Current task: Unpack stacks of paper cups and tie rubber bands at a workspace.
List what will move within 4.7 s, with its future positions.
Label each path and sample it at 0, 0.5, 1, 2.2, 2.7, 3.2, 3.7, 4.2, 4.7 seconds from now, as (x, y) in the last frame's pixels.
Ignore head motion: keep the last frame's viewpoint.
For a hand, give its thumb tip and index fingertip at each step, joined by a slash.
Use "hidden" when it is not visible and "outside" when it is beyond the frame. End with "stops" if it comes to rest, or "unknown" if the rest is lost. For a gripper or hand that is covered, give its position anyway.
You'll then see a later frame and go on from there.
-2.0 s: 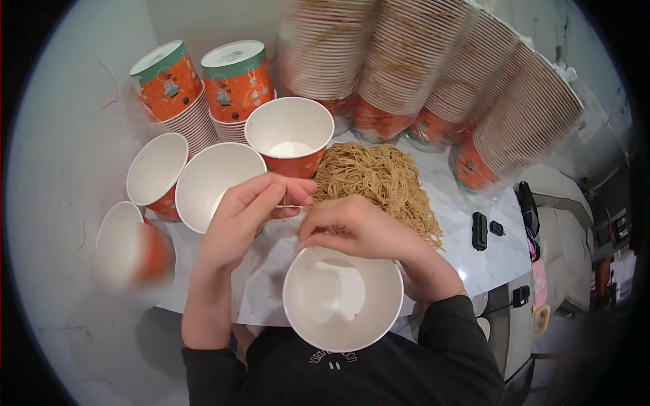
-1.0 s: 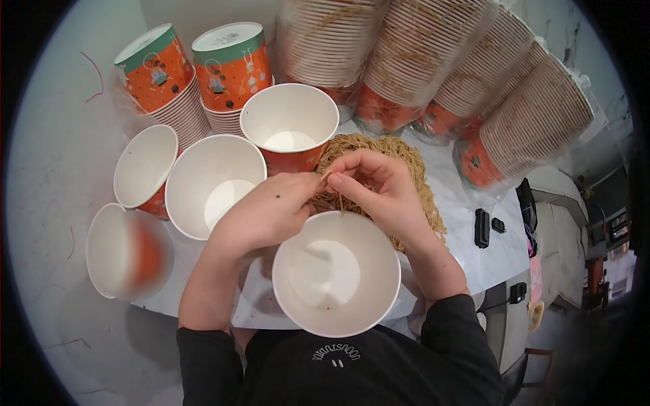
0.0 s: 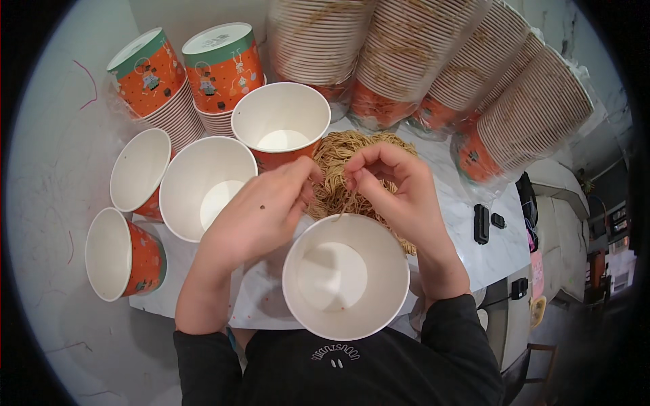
orange paper cup with white interior: (345, 275) (342, 270) (344, 268) (339, 267) (340, 271) (339, 274) (338, 264) (330, 262) (323, 259)
piece of tan twine: (343, 193) (324, 188) (330, 188) (329, 194) (332, 198) (327, 191) (320, 185) (318, 170) (324, 166)
left hand: (303, 199)/(310, 184) (304, 162)/(303, 159) (324, 190)/(329, 184) (314, 182)/(329, 174) (328, 192)/(330, 199) (326, 174)/(328, 192) (312, 182)/(309, 179) (312, 173)/(308, 167) (316, 167)/(316, 158)
right hand: (357, 176)/(350, 171) (321, 187)/(323, 182) (335, 180)/(329, 182) (336, 191)/(335, 185) (339, 200)/(338, 194) (342, 192)/(343, 183) (328, 179)/(328, 171) (324, 169)/(322, 166) (330, 159)/(326, 156)

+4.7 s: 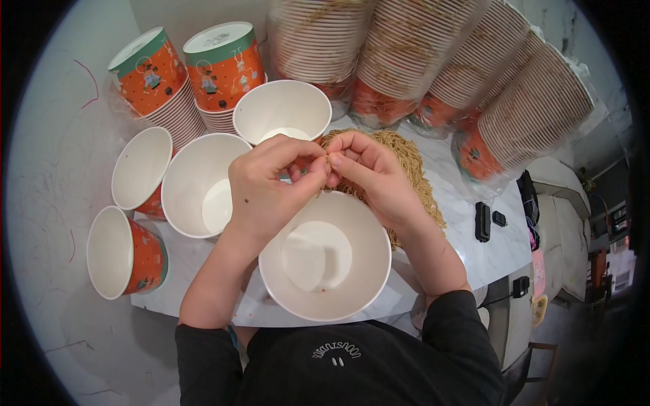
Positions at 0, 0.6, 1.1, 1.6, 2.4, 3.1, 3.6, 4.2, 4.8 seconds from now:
piece of tan twine: (326, 162) (324, 164) (321, 168) (322, 173) (312, 175) (323, 156) (284, 161) (339, 162) (327, 163)
left hand: (318, 164)/(318, 155) (317, 164)/(314, 158) (308, 163)/(314, 156) (314, 169)/(312, 169) (299, 163)/(299, 165) (320, 159)/(313, 149) (265, 147)/(253, 142) (314, 190)/(316, 181) (278, 182)/(285, 173)
right hand: (332, 156)/(328, 153) (329, 157)/(321, 158) (327, 161)/(320, 162) (327, 162)/(321, 161) (322, 182)/(320, 160) (319, 178)/(319, 170) (323, 203)/(321, 195) (400, 125)/(381, 127) (464, 102)/(452, 94)

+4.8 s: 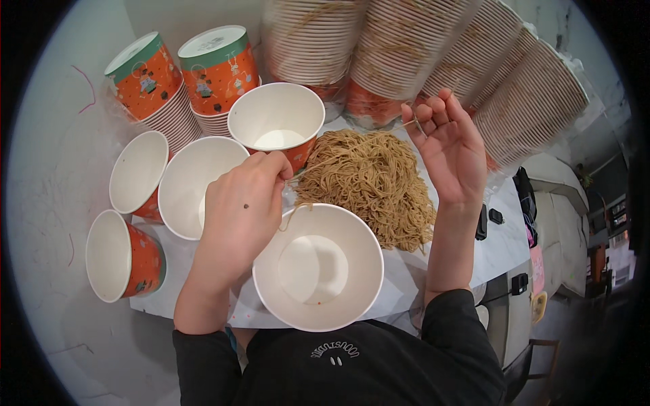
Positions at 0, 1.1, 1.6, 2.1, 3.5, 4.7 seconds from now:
orange paper cup with white interior: (318, 267) (337, 233) (336, 228) (331, 222) (332, 223) (326, 229)
piece of tan twine: (320, 164) (368, 220) (341, 198) (319, 164) (349, 180) (351, 191)
left hand: (272, 184)/(279, 175) (318, 233)/(336, 211) (318, 214)/(333, 188) (313, 211)/(326, 185) (321, 181)/(340, 168) (326, 201)/(333, 183)
right hand: (456, 100)/(444, 93) (395, 247)/(390, 231) (369, 226)/(356, 207) (361, 217)/(348, 199) (374, 198)/(367, 179) (378, 195)/(376, 183)

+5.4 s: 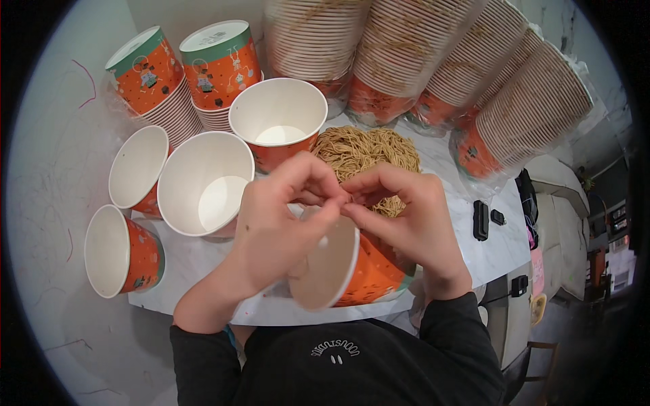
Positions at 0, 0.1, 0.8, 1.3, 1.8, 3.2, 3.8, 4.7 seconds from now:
orange paper cup with white interior: (350, 259) (355, 266) (334, 259) (362, 293) (346, 263) (322, 254) stops
piece of tan twine: (343, 205) (342, 207) (342, 202) (323, 250) (338, 228) (293, 247) stops
left hand: (336, 204)/(333, 189) (333, 209)/(332, 196) (331, 207)/(331, 205) (324, 257)/(315, 252) (313, 162)/(321, 182) (300, 194)/(303, 185) (301, 190)/(307, 175) (313, 173)/(320, 176)
right hand: (349, 210)/(351, 190) (350, 211)/(351, 193) (362, 205)/(362, 196) (364, 240)/(362, 237) (349, 216)/(347, 209) (324, 194)/(328, 172) (330, 196)/(331, 185) (323, 192)/(326, 181)

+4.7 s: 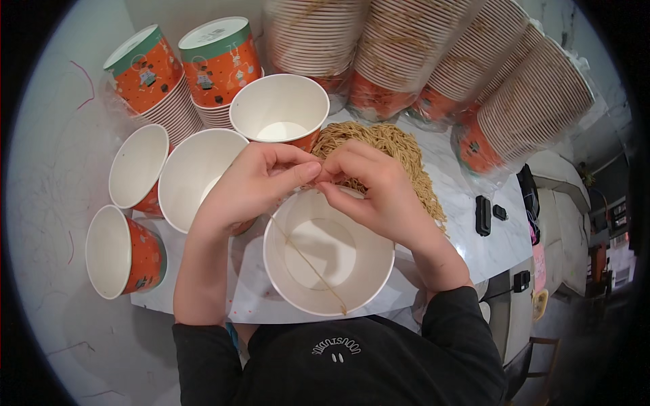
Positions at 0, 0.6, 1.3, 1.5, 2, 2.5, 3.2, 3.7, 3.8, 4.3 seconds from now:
piece of tan twine: (295, 247) (292, 245) (300, 248) (301, 253) (311, 251) (311, 248) (312, 242) (302, 243) stops
left hand: (316, 168)/(323, 172) (329, 174)/(323, 184) (318, 177)/(320, 174) (319, 177)/(318, 179) (324, 175)/(323, 180) (311, 179)/(305, 170) (313, 164)/(313, 161) (320, 153)/(321, 148) stops
right hand: (327, 188)/(329, 177) (337, 187)/(338, 180) (337, 185)/(335, 177) (335, 185)/(333, 176) (334, 191)/(333, 184) (328, 181)/(326, 168) (331, 177)/(331, 166) (333, 150)/(333, 148) stops

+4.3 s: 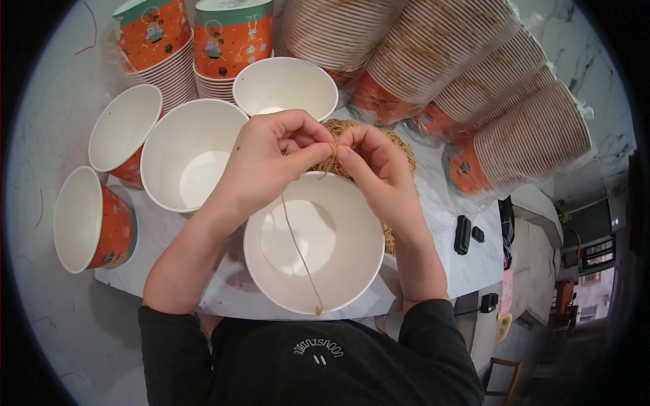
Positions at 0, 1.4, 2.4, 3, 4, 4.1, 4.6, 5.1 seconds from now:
orange paper cup with white interior: (314, 243) (306, 241) (310, 244) (306, 248) (327, 259) stops
piece of tan twine: (294, 238) (283, 234) (270, 233) (283, 242) (276, 255) (324, 263) stops
left hand: (327, 150)/(327, 145) (317, 157)/(315, 158) (294, 157)/(291, 148) (320, 158)/(315, 144) (272, 283)/(268, 245) (243, 308)/(230, 283) unknown
right hand: (339, 150)/(338, 149) (321, 174)/(330, 161) (330, 183)/(335, 177) (319, 178)/(322, 168) outside outside unknown

